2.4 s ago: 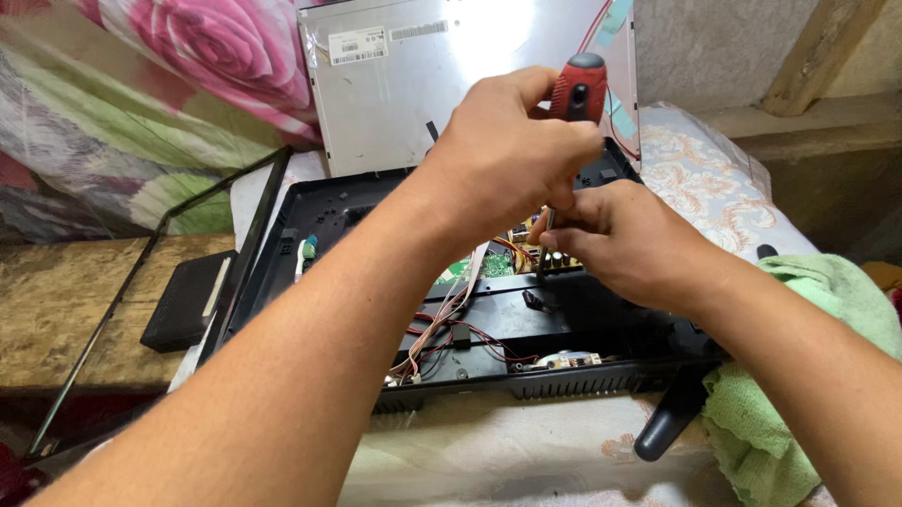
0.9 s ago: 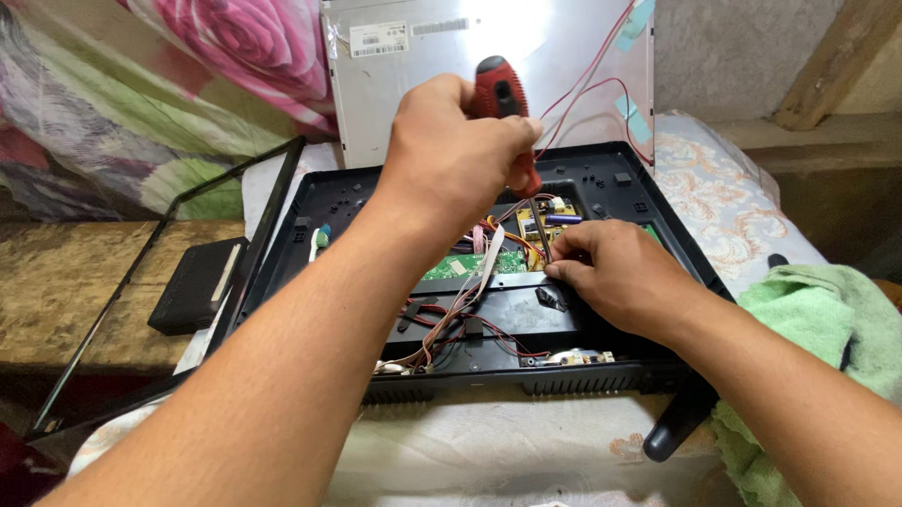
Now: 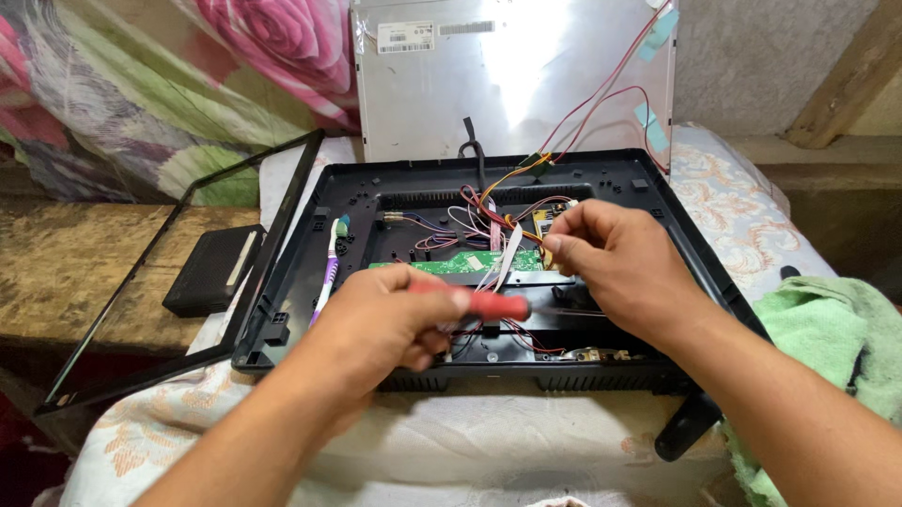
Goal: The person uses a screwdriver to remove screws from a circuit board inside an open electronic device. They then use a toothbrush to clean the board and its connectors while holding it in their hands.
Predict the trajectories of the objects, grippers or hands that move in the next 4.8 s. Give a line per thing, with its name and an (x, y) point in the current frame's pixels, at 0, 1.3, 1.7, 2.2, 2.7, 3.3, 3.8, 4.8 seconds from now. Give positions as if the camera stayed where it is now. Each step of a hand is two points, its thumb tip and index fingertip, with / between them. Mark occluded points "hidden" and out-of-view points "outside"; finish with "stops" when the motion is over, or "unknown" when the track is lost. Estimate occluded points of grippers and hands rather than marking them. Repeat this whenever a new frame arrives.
red-handled screwdriver: (496, 306) (483, 324) stops
purple and white toothbrush: (330, 273) (330, 273) (330, 273) (327, 257) (319, 280) (287, 263) (300, 231) (300, 231)
left hand: (470, 295)/(471, 315) (402, 238)/(408, 254) (304, 266)/(300, 274) (328, 289)/(323, 298) (312, 279)/(303, 285) (286, 285)/(271, 274) (357, 279)/(354, 270) (360, 273)/(358, 276)
right hand: (548, 238)/(552, 246) (458, 246)/(448, 225) (560, 230)/(563, 227) (564, 254)/(566, 248) (557, 261)/(562, 252) (546, 283)/(552, 268) stops

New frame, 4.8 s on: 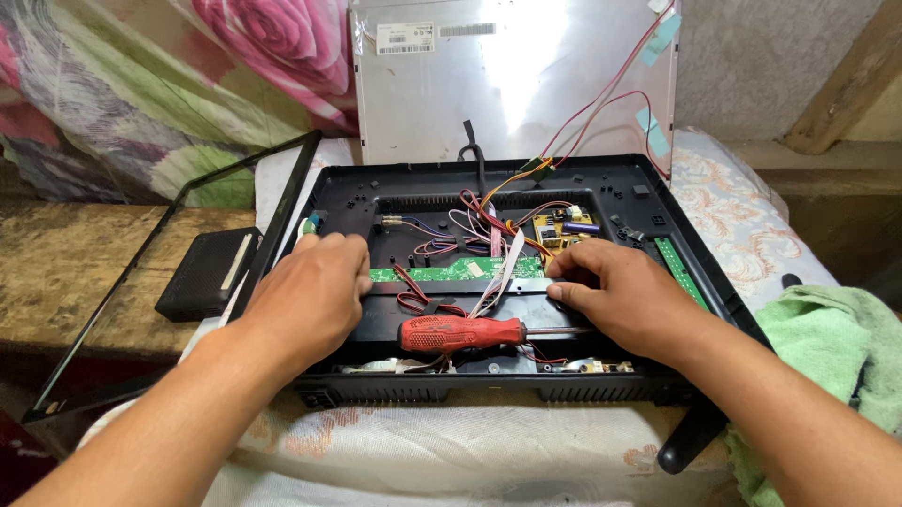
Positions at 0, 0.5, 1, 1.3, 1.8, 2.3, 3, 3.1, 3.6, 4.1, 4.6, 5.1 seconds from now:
red-handled screwdriver: (488, 334) (488, 334) (488, 334) (488, 334) (488, 334) (488, 334) (488, 334) (488, 334) (484, 330) (435, 163) (367, 147) (365, 179)
left hand: (359, 278)/(357, 281) (365, 275)/(370, 264) (380, 267)/(367, 269) (379, 268)/(359, 276) (352, 270)/(373, 281) (359, 265)/(377, 275) (305, 256)/(301, 270) (309, 256)/(306, 276) (419, 364)/(400, 352) (399, 95)/(416, 123) (373, 97)/(362, 112) (378, 138)/(365, 151)
right hand: (550, 290)/(556, 278) (564, 262)/(567, 265) (550, 265)/(558, 266) (531, 266)/(524, 249) (530, 263)/(528, 250) (527, 271)/(529, 256) (545, 257)/(543, 250) (535, 254)/(550, 253) (499, 348)/(515, 325) (441, 191)/(434, 201) (509, 269)/(510, 266) (507, 271)/(507, 267)

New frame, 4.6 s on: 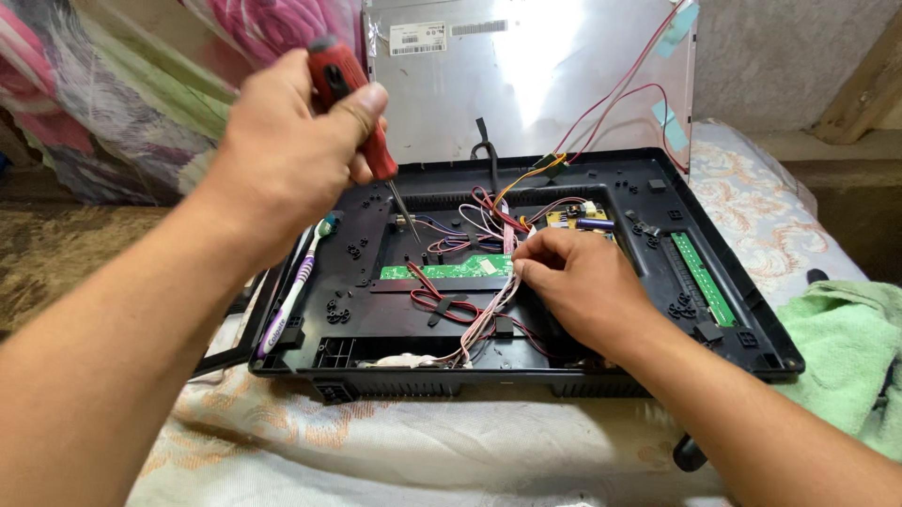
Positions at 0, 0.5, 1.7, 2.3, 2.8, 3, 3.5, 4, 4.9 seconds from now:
red-handled screwdriver: (372, 145) (371, 177) (389, 170) (398, 164) (398, 164) stops
left hand: (376, 94)/(366, 110) (383, 136)/(370, 148) (402, 131)/(400, 146) (414, 128)/(416, 137) (419, 130)/(412, 137) (436, 129)/(410, 136) (448, 135)/(403, 144) (444, 126)/(398, 147) (425, 107)/(363, 96)
right hand: (519, 264)/(520, 261) (517, 266)/(517, 263) (518, 266)/(518, 262) (518, 264)/(518, 263) (518, 263)/(517, 261) (519, 264)/(518, 260) (510, 230)/(517, 230) (404, 230)/(407, 220) (410, 237)/(416, 224)

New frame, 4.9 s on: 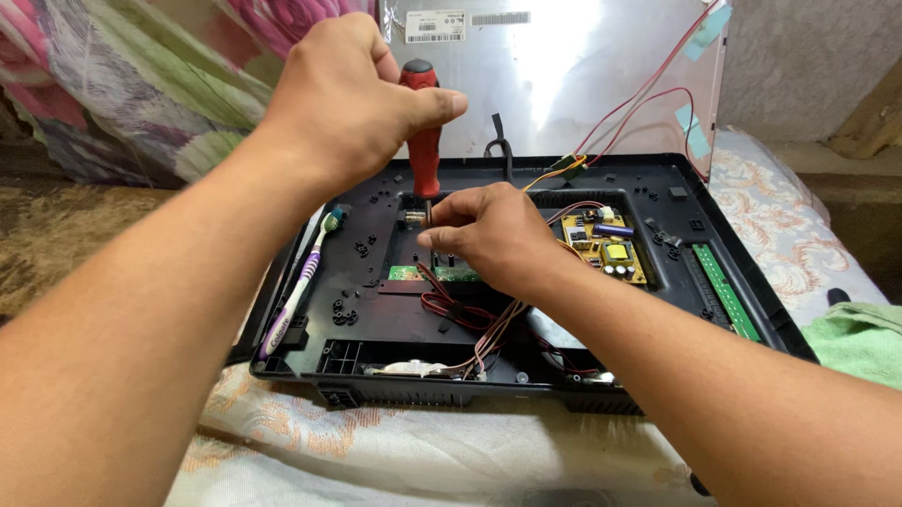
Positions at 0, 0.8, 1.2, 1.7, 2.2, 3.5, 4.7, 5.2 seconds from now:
red-handled screwdriver: (424, 162) (427, 159) (427, 162) (427, 157) (422, 162) (419, 160) (381, 151) (309, 120)
left hand: (454, 105)/(389, 90) (462, 99)/(389, 87) (460, 101)/(414, 90) (426, 91)/(442, 51) (451, 89)/(393, 72) (456, 114)/(414, 116) (396, 94)/(372, 100) (285, 51)/(273, 66)
right hand: (427, 240)/(433, 226) (429, 235)/(427, 231) (426, 240)/(424, 239) (428, 228)/(429, 227) (423, 234)/(424, 235) (417, 235)/(429, 236) (440, 268)/(443, 267) (416, 236)/(420, 230)

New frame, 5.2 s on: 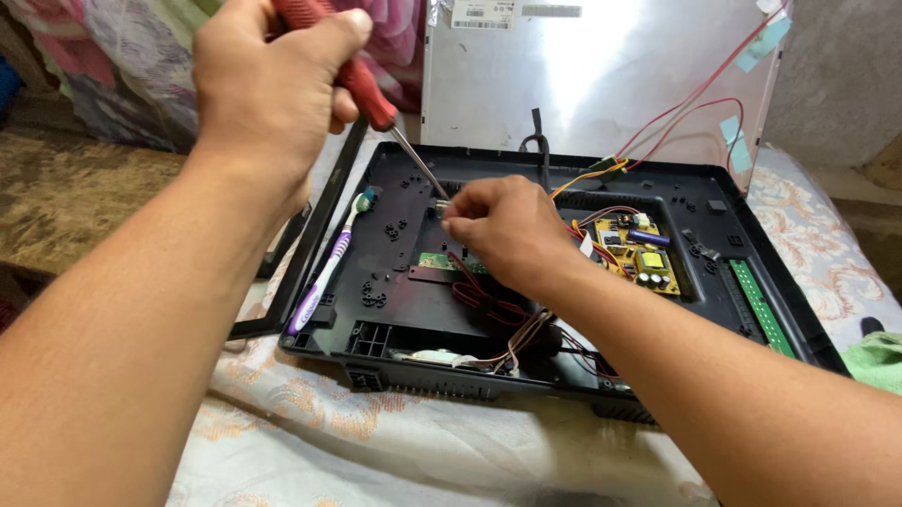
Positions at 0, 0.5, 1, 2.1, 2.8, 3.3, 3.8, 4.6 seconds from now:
red-handled screwdriver: (366, 96) (227, 130) (232, 137) (416, 157) (582, 161) (614, 171) (620, 172) (635, 174)
left hand: (352, 24)/(338, 38) (180, 65)/(171, 100) (173, 73)/(171, 106) (377, 88)/(381, 109) (611, 112)/(574, 109) (655, 122)/(614, 122) (668, 131)/(633, 124) (669, 142)/(652, 141)
right hand: (449, 225)/(452, 219) (376, 273)/(376, 264) (431, 224)/(414, 223) (635, 262)/(606, 259) (616, 276)/(605, 261) stops

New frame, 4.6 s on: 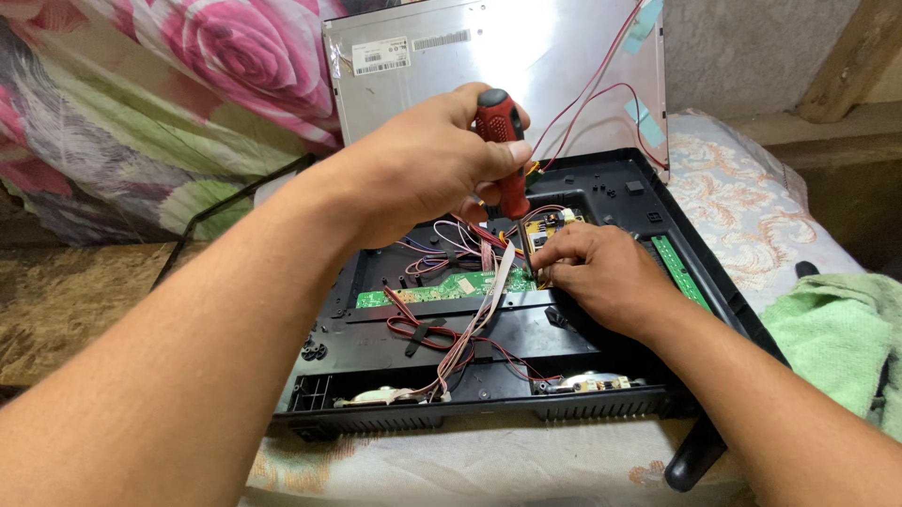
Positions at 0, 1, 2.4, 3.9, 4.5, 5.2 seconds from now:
red-handled screwdriver: (510, 183) (520, 173) (523, 170) (534, 169) stops
left hand: (528, 148)/(520, 148) (576, 133)/(496, 130) (554, 97)/(516, 93) (548, 87)/(548, 79) (542, 90)/(545, 83) (521, 95)/(547, 64)
right hand: (546, 274)/(536, 264) (522, 239)/(519, 234) (520, 249)/(521, 241) (527, 228)/(515, 237) (528, 229)/(515, 241) (527, 227)/(517, 233)

